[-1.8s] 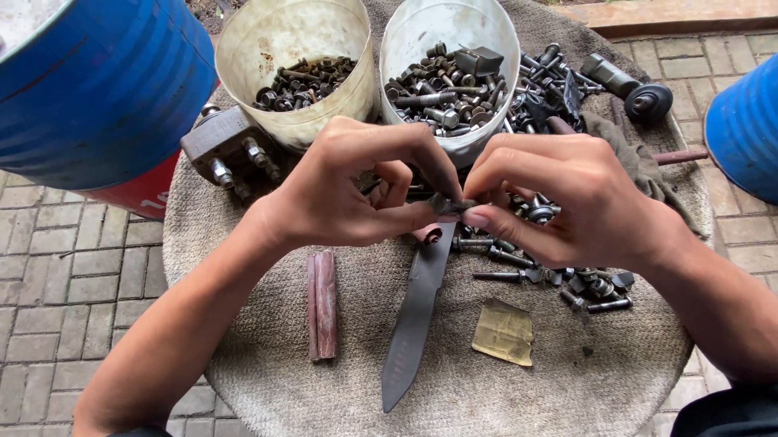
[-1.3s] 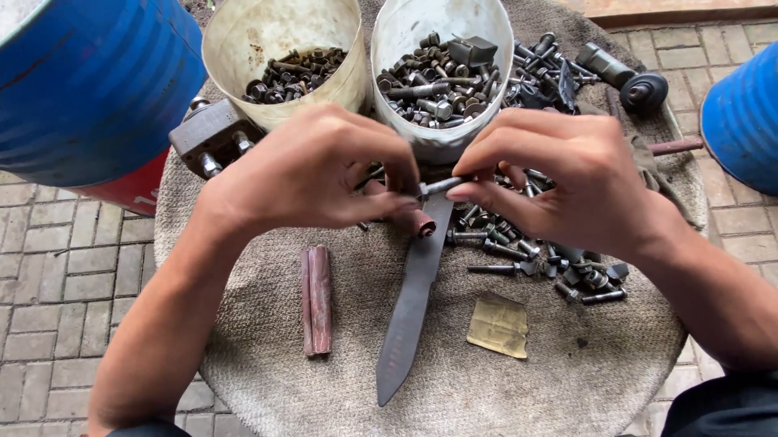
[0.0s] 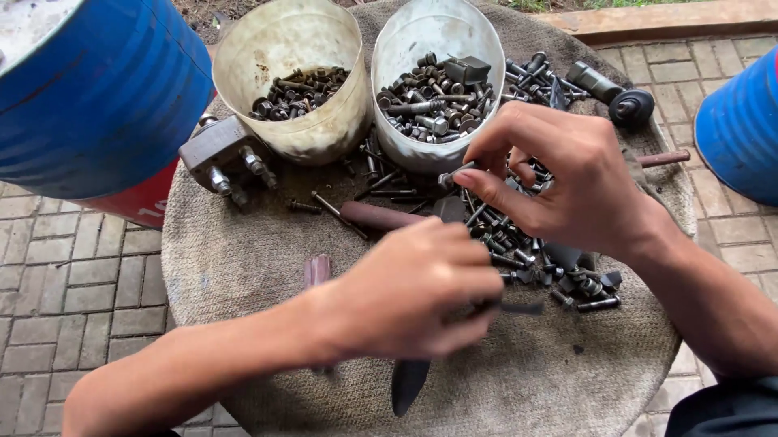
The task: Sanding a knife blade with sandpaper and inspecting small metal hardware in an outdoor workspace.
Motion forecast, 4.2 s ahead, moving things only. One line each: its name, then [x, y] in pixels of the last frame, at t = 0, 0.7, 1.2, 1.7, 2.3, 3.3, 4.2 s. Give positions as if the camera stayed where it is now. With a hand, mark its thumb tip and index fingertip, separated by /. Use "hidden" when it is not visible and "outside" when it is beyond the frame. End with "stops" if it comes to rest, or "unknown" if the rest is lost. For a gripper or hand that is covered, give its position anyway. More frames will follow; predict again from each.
steel bolt: [457, 175] [466, 205] [461, 209] [437, 227] [430, 229] [433, 249] [433, 260]
gray sandpaper piece with yellow backing: [508, 308] [462, 244] [432, 235] [428, 247] [425, 246] [422, 245] [415, 242]
gray knife blade: [411, 374] [432, 319] [396, 301] [399, 307] stops
left hand: [494, 314]/[471, 302] [462, 247]/[432, 261] [428, 234]/[393, 246] [418, 240]/[396, 245] stops
right hand: [458, 174]/[470, 163] [467, 202]/[484, 195] [462, 204]/[481, 198] [436, 244]/[432, 223] [435, 243]/[424, 225] [427, 256]/[426, 244] [421, 270]/[426, 259]

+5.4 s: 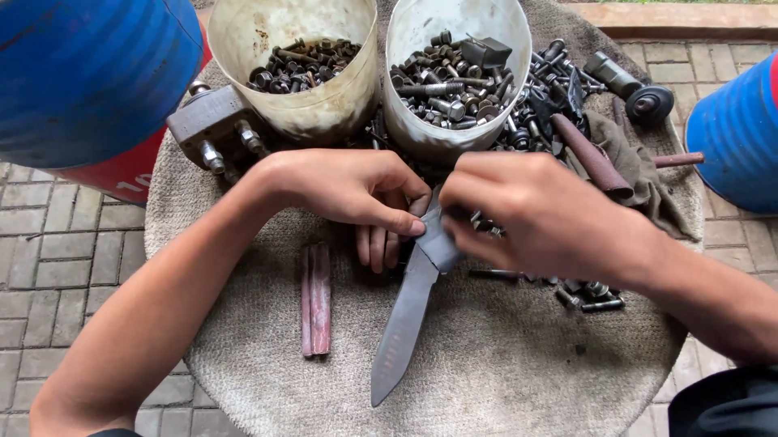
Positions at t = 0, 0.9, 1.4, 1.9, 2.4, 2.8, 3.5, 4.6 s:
steel bolt: [455, 212] [446, 259] [447, 252] [448, 252] [449, 250] [455, 214] [449, 263] [443, 257]
gray sandpaper piece with yellow backing: [438, 240] [427, 238] [425, 242] [422, 242] [424, 242] [431, 241] [423, 242] [421, 244]
right hand: [444, 222]/[452, 210] [440, 252]/[448, 245] [437, 264]/[440, 251] [433, 264]/[439, 255] [439, 256]/[445, 249] [439, 235]/[447, 225] [442, 279]/[432, 266] [435, 269]/[435, 261]

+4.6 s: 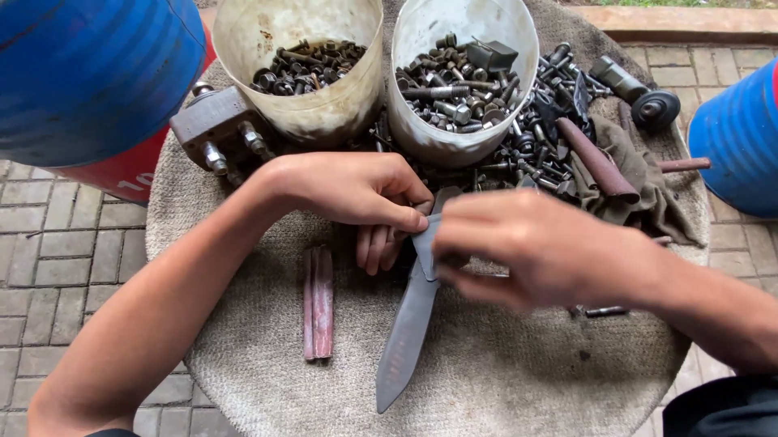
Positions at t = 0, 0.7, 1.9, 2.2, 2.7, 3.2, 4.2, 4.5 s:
steel bolt: [449, 260] [450, 254] [454, 257] [455, 240] [452, 259] [446, 274] [452, 249] [449, 275]
right hand: [440, 272]/[440, 264] [440, 252]/[449, 248] [444, 264]/[447, 261] [447, 244]/[452, 238] [439, 264]/[447, 261] [438, 283]/[432, 269] [450, 247]/[450, 248] [441, 276]/[438, 268]

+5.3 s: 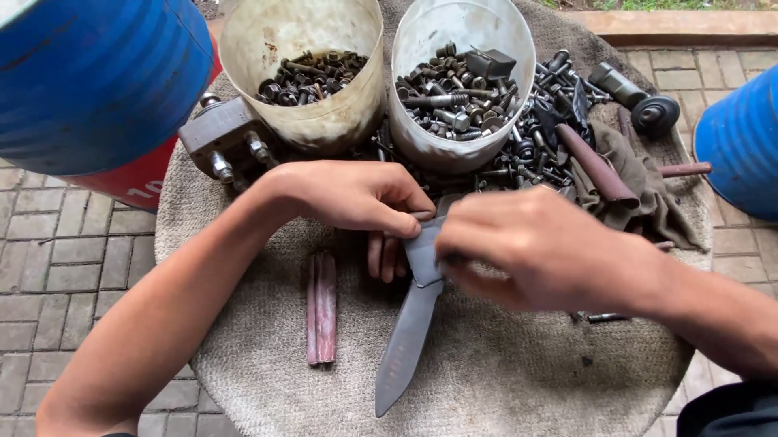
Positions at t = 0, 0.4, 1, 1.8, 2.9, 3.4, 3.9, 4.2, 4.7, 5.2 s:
steel bolt: [450, 260] [454, 241] [457, 228] [456, 249] [453, 254] [457, 254] [453, 245] [444, 260] [447, 255] [448, 237]
left hand: [423, 237]/[420, 258] [430, 238]/[401, 247] [426, 234]/[404, 237] [424, 228]/[395, 232] [419, 234]/[384, 233] [423, 233]/[388, 236] [426, 230]/[389, 231] [423, 236]/[381, 237] [422, 242]/[377, 244] [417, 249]/[391, 259]
right hand: [442, 262]/[445, 256] [447, 250]/[450, 242] [447, 235]/[455, 225] [448, 255]/[451, 248] [444, 266]/[440, 253] [451, 268]/[446, 258] [446, 259]/[441, 243] [442, 276]/[432, 263] [443, 267]/[436, 254] [443, 251]/[438, 238]

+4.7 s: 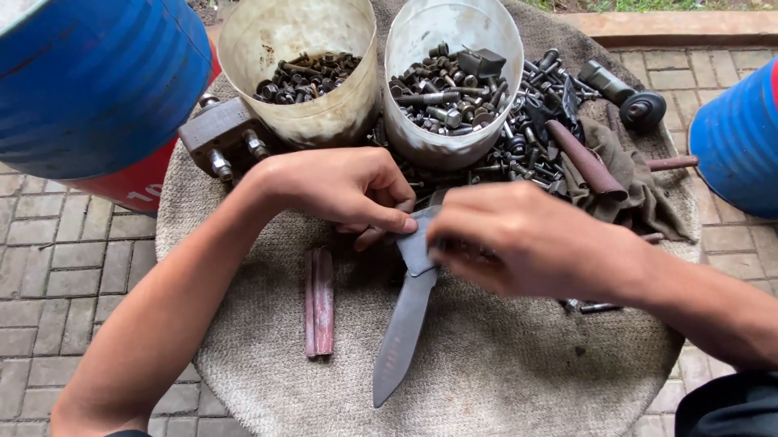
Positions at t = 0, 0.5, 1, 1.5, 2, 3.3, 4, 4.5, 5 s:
steel bolt: [440, 245] [441, 228] [443, 238] [460, 231] [451, 219] [437, 222] [443, 221] [433, 249] [438, 220]
gray sandpaper piece with yellow backing: [417, 242] [422, 245] [439, 256] [449, 242] [442, 244] [433, 239] [433, 236] [426, 226] [425, 233]
left hand: [416, 233]/[373, 236] [411, 240]/[386, 251] [433, 237]/[400, 247] [446, 233]/[398, 240] [425, 234]/[398, 237] [424, 206]/[405, 214] [431, 203]/[406, 209] [425, 204]/[400, 212] [422, 219]/[399, 226]
right hand: [437, 258]/[430, 245] [436, 242]/[431, 229] [438, 250]/[435, 235] [460, 239]/[452, 228] [443, 229]/[447, 217] [430, 234]/[434, 219] [434, 238]/[434, 226] [432, 259]/[428, 244] [432, 233]/[429, 218]

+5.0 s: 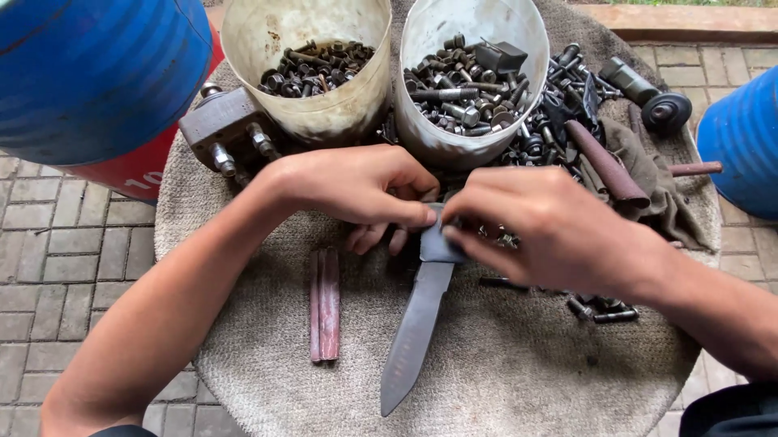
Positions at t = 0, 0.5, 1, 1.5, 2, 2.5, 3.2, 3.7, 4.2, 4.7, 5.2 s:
steel bolt: [453, 225] [463, 210] [465, 209] [466, 227] [465, 243] [461, 251] [469, 216] [471, 209] [466, 214] [461, 245] [459, 254]
left hand: [435, 222]/[410, 229] [431, 214]/[411, 225] [437, 226]/[420, 232] [434, 233]/[415, 243] [434, 229]/[407, 234] [433, 228]/[402, 225] [430, 226]/[424, 238] [430, 230]/[419, 239] [434, 228]/[412, 237] stops
right hand: [447, 238]/[444, 223] [456, 223]/[456, 208] [458, 220]/[463, 202] [455, 243]/[458, 231] [459, 260]/[453, 249] [456, 261]/[453, 245] [460, 227]/[462, 211] [462, 220]/[467, 204] [455, 227]/[459, 215] [451, 261]/[451, 247] [450, 268]/[447, 252]

